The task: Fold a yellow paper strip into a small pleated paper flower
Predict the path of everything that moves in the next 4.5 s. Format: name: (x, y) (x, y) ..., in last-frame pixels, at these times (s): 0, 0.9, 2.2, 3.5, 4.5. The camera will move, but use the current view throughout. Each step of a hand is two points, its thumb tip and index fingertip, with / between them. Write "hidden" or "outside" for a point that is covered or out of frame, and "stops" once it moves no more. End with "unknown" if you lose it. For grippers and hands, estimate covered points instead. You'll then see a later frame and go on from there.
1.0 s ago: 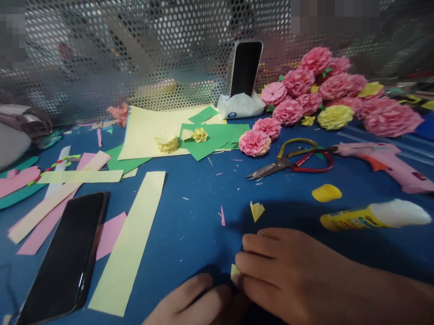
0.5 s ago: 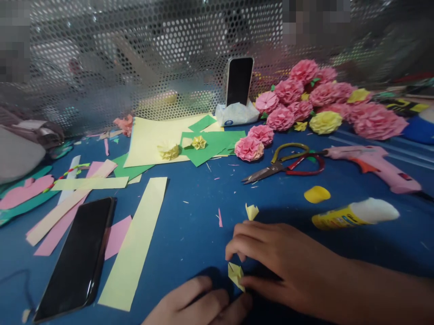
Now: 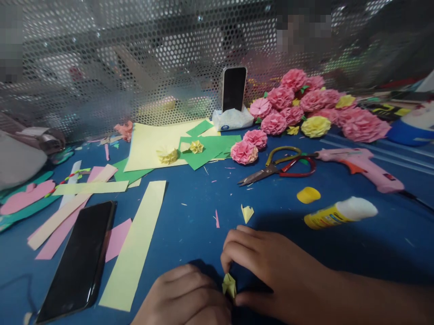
small folded yellow paper petal: (229, 286) (234, 295) (237, 287) (241, 271) (225, 314)
pleated yellow paper flower: hidden hidden (219, 312) (216, 309) (210, 290)
left hand: (232, 322)/(232, 318) (229, 322)/(232, 308) (223, 306)/(227, 303) (216, 310)/(230, 305) (214, 283)/(214, 282)
right hand: (236, 311)/(228, 277) (238, 300)/(231, 284) (233, 280)/(230, 287) (241, 265)/(228, 265) outside/(228, 313)

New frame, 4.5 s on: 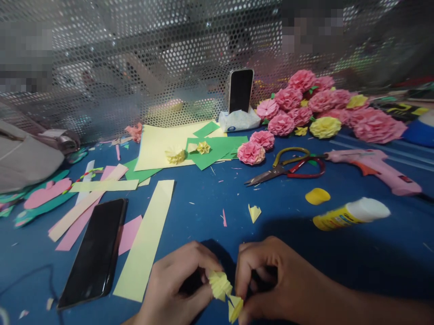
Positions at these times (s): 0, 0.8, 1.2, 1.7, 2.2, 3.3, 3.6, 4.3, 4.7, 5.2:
small folded yellow paper petal: (235, 308) (234, 299) (234, 297) (235, 295) (236, 300) (238, 268) (239, 270) hidden hidden hidden
pleated yellow paper flower: (220, 284) (221, 291) (227, 291) (229, 288) (230, 293) (231, 266) (232, 267) (229, 258) (235, 267) (230, 270)
left hand: (223, 278)/(223, 277) (228, 285)/(230, 279) (226, 285)/(232, 280) (226, 285)/(232, 275) (225, 290)/(231, 278) (220, 267)/(243, 254) (221, 269)/(245, 257) (225, 257)/(236, 257) (244, 265)/(242, 295) (241, 264)/(247, 287)
right hand: outside/(237, 308) outside/(239, 305) (229, 324)/(240, 303) (228, 321)/(241, 296) outside/(242, 301) (233, 293)/(248, 299) (233, 295)/(238, 300) (239, 302)/(244, 275) (242, 275)/(227, 264) (242, 275)/(238, 285)

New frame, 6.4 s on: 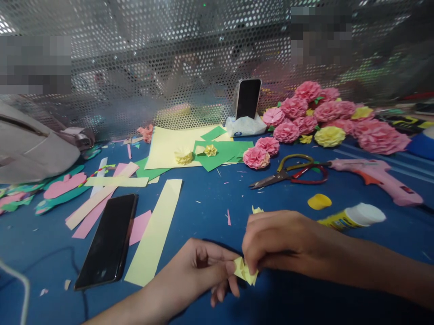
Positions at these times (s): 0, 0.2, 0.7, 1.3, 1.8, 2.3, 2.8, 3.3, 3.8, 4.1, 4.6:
pleated yellow paper flower: (245, 271) (246, 272) (248, 275) (247, 281) (246, 283) (245, 282) (245, 283) (244, 282) (242, 278) stops
left hand: (248, 262)/(256, 280) (247, 263)/(256, 282) (249, 265)/(255, 281) (250, 273)/(255, 295) (247, 276)/(248, 298) (248, 277)/(247, 297) (245, 279)/(246, 301) (244, 276)/(247, 299) (243, 272)/(247, 294) (241, 272)/(250, 291) (239, 270)/(249, 288)
right hand: (254, 269)/(254, 276) (255, 269)/(255, 279) (258, 274)/(258, 281) (254, 279)/(254, 286) (252, 277)/(251, 284) (250, 277)/(250, 284) (247, 275)/(248, 285) (250, 280)/(250, 287) (257, 293)/(249, 289) (254, 287)/(250, 288) (247, 279)/(244, 284)

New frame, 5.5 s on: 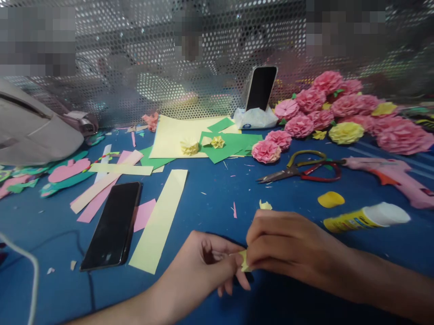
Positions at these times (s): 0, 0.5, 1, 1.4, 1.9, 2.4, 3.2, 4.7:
pleated yellow paper flower: (244, 261) (244, 252) (254, 256) (256, 253) (246, 258) (246, 263) (249, 271) (242, 252)
left hand: (251, 250)/(259, 277) (257, 265)/(262, 253) (250, 262)/(258, 240) (256, 256)/(251, 235) (243, 256)/(249, 253) (241, 261)/(253, 255) (254, 273)/(261, 262) (243, 253)/(248, 242)
right hand: (253, 264)/(249, 266) (257, 249)/(253, 256) (269, 253)/(267, 254) (272, 251)/(270, 256) (253, 265)/(253, 245) (255, 270)/(258, 257) (253, 279)/(256, 268) (251, 277)/(249, 255)

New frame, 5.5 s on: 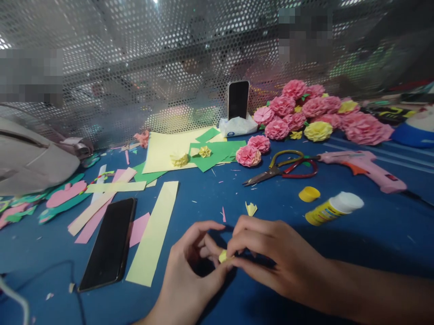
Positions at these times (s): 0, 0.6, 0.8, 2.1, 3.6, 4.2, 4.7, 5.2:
pleated yellow paper flower: (224, 256) (228, 252) (229, 251) (232, 268) (233, 264) (229, 269) (228, 266) (229, 257)
left hand: (238, 258)/(226, 230) (244, 255)/(229, 229) (246, 260)/(228, 228) (237, 264)/(232, 244) (237, 258)/(230, 239) (242, 267)/(233, 248) (239, 264)/(227, 247) (234, 263)/(232, 261)
right hand: (232, 261)/(226, 260) (249, 261)/(242, 261) (244, 254)/(240, 258) (236, 282)/(240, 265) (237, 257)/(237, 258) (232, 276)/(238, 264) (235, 263)/(238, 263) (233, 262)/(241, 261)

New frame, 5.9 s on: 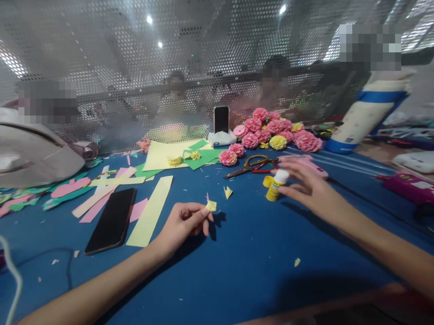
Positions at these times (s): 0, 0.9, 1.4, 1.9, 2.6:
yellow glue stick: (277, 185) (220, 197) (218, 197) (221, 197) (222, 193)
right hand: (279, 183)/(277, 169) (209, 206)/(213, 197) (207, 205)/(211, 196) (209, 207)/(212, 198) (210, 208)/(213, 200)

